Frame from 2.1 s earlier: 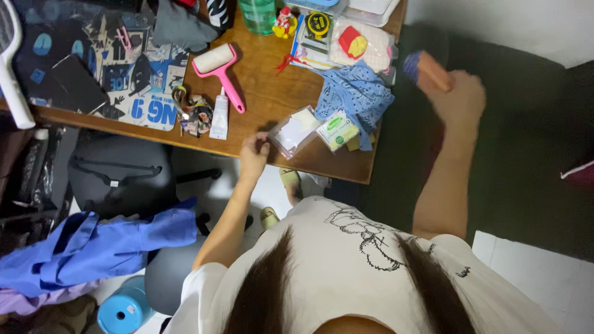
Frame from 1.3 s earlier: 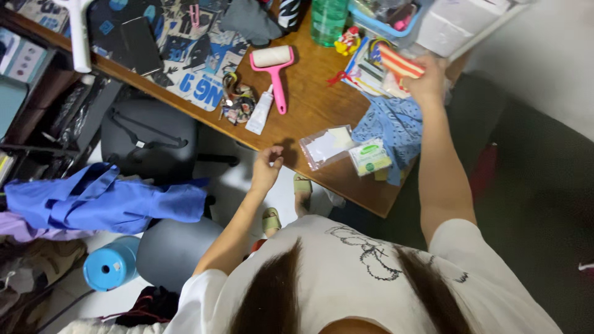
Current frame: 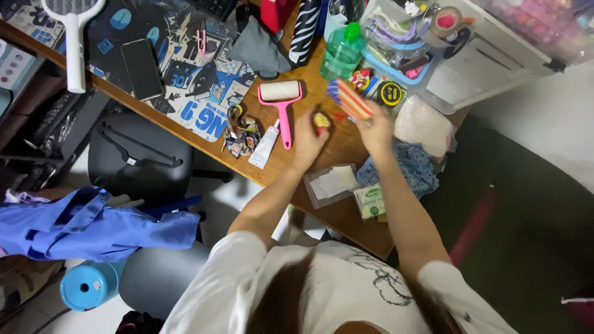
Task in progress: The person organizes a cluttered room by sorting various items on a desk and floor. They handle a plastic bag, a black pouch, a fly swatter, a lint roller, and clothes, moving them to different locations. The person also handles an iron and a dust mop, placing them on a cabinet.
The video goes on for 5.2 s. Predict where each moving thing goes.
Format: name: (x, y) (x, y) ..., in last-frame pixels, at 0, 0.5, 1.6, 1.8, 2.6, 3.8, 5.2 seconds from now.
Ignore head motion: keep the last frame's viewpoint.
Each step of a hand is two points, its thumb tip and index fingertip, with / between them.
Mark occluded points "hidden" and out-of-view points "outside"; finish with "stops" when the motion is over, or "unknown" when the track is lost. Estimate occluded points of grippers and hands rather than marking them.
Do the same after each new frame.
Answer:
American flag pouch: (349, 98) (329, 96) stops
toy french fries: (320, 122) (338, 98) stops
pink lint roller: (281, 103) (281, 103) (312, 121) (310, 123) (296, 115) stops
white tube: (265, 146) (265, 146) (272, 145) (255, 150) (466, 17) outside hidden
patterned lanyard with keys: (241, 131) (241, 131) (241, 131) (241, 131) (268, 138) stops
zebra-striped spray bottle: (305, 32) (305, 32) (305, 32) (305, 32) (305, 32) (305, 32) (287, 2)
left hand: (325, 130)/(315, 107) (345, 105)/(328, 84) (258, 152)/(257, 145) (248, 164)/(243, 158) (274, 155)/(267, 137) (256, 153)/(254, 141) (295, 26)/(285, 4)
right hand: (356, 117)/(366, 101) (348, 121)/(354, 104) (331, 147)/(331, 135) (335, 142)/(333, 129) (464, 36)/(500, 24) outside outside

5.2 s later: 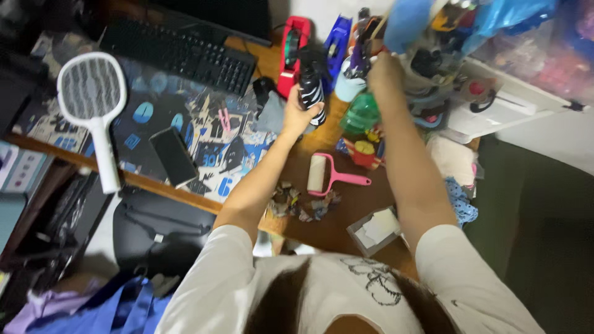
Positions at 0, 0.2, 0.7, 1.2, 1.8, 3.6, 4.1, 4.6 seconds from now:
patterned lanyard with keys: (303, 203) (303, 203) (303, 203) (303, 203) (303, 203) (303, 203) (303, 203) (304, 225)
zebra-striped spray bottle: (311, 85) (257, 119) (202, 174) (280, 109) (303, 117) stops
gray and green cloth: (273, 113) (273, 113) (273, 127) (298, 162) (289, 152) (297, 164) (245, 193) (330, 317)
left hand: (322, 104)/(308, 86) (276, 133)/(248, 119) (228, 177)/(202, 172) (295, 124)/(273, 104) (255, 128)/(251, 114) (288, 173)/(294, 157) (234, 189)/(230, 181) (303, 258)/(274, 231)
right hand: (374, 59)/(378, 61) (383, 74)/(387, 59) (283, 136)/(278, 124) (304, 171)/(308, 158) (303, 159)/(300, 147) (495, 123)/(493, 115) (304, 229)/(296, 207) (315, 230)/(316, 229)

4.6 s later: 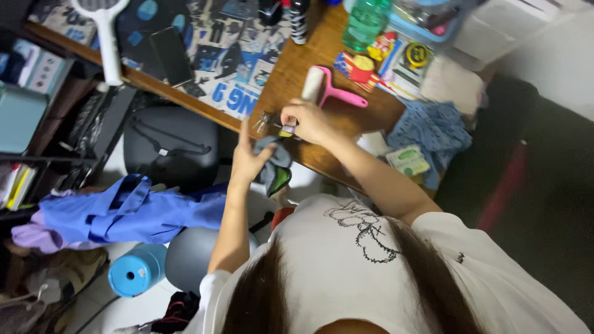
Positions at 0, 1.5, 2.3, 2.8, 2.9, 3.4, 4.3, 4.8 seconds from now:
patterned lanyard with keys: (281, 124) (449, 66) (450, 79) stops
gray and green cloth: (273, 163) (364, 187) (180, 11) stops
green and white tissue pack: (407, 161) (407, 161) (383, 87) (360, 41) (361, 43) (366, 50) stops
clear plastic sleeve with papers: (373, 144) (373, 144) (373, 144) (373, 144) (373, 144) (360, 139) (354, 123) (354, 123)
white charger with coiled cable: hidden hidden hidden hidden hidden (415, 158) (411, 138) (408, 124)
blue patterned cloth: (430, 133) (430, 133) (430, 133) (430, 133) (430, 133) (430, 133) (430, 133) (435, 154)
left hand: (273, 147)/(248, 118) (385, 165)/(373, 161) (339, 124)/(333, 112) (319, 161)/(312, 146) (328, 161)/(322, 144) (347, 146)/(339, 135) (376, 153)/(376, 139) (339, 164)/(340, 149)
right hand: (290, 125)/(290, 123) (483, 55)/(499, 40) (384, 99)/(389, 82) (374, 52)/(379, 42) (383, 57)/(388, 46) (448, 156)/(449, 150) (400, 154)/(391, 132) (407, 146)/(400, 100)

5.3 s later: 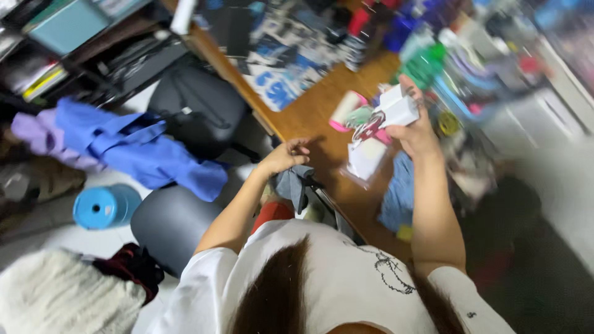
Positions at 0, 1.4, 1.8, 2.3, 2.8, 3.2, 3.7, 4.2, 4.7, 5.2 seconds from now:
white charger with coiled cable: (385, 113) outside outside outside outside outside outside outside outside outside
left hand: (304, 160)/(307, 141) outside outside outside outside outside/(112, 2) (104, 20)/(101, 26) (112, 13)/(112, 20) outside/(116, 6) (101, 12)/(103, 18)
right hand: (386, 132)/(401, 79) outside outside outside outside outside outside outside outside outside

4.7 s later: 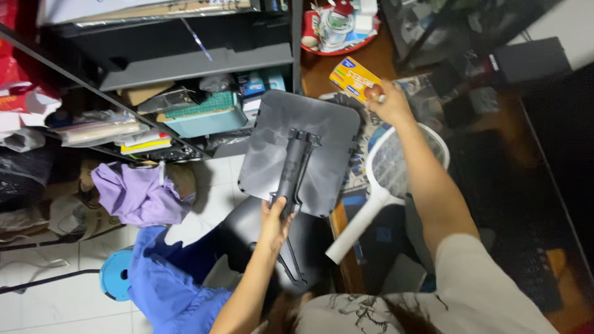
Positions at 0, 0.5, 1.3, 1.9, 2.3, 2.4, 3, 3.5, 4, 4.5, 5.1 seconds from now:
black tray with folded tripod: (300, 153) (283, 169) (334, 105) (357, 103) (357, 103) (357, 103) (357, 103) (357, 103) hidden hidden hidden
white electric fly swatter: (394, 172) (394, 172) (394, 172) (394, 172) (408, 169) (404, 153) (384, 104) (390, 89) stops
yellow oil pastels box: (357, 82) (366, 85) (425, 255) (435, 260) (439, 249) (437, 249) (442, 266) outside outside outside outside
left hand: (282, 197)/(274, 189) (258, 216)/(255, 207) (307, 120)/(299, 109) (352, 133)/(336, 120) (348, 228)/(351, 204) (339, 209)/(343, 186) (354, 164)/(357, 140) outside/(419, 331) outside outside outside
right hand: (364, 104)/(376, 85) (376, 120)/(397, 86) (423, 308)/(464, 279) (434, 308)/(475, 281) (442, 303)/(486, 275) (441, 304)/(485, 276) (440, 324)/(495, 304) outside outside outside outside

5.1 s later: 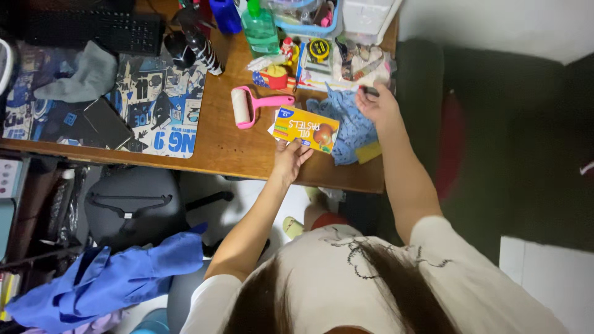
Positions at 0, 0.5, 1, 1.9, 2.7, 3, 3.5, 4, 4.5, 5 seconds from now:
yellow oil pastels box: (305, 128) (305, 104) (320, 95) (319, 71) (318, 56) (318, 56) (318, 56) (318, 56) (318, 56) hidden
plastic bag with pale pink item: (368, 71) (365, 61) (363, 56) (361, 59) (357, 57) (357, 54) (356, 53) (349, 68) hidden hidden
round black and yellow tape measure: (318, 49) (318, 49) (318, 49) (318, 49) (313, 58) (313, 50) (300, 47) (300, 47) hidden hidden
left hand: (299, 139)/(296, 131) (302, 113)/(298, 106) (318, 100)/(313, 95) (327, 78)/(325, 88) (322, 59)/(309, 56) (323, 52)/(309, 46) (299, 94)/(294, 81) (231, 221)/(221, 217) outside (95, 283)/(80, 282)
right hand: (373, 82)/(366, 85) (362, 52)/(361, 57) (355, 53)/(354, 57) (356, 67)/(353, 71) (350, 67)/(345, 69) (349, 65)/(347, 67) (352, 64)/(347, 66) (266, 134)/(264, 135) (182, 250)/(177, 247) (113, 236)/(117, 236)

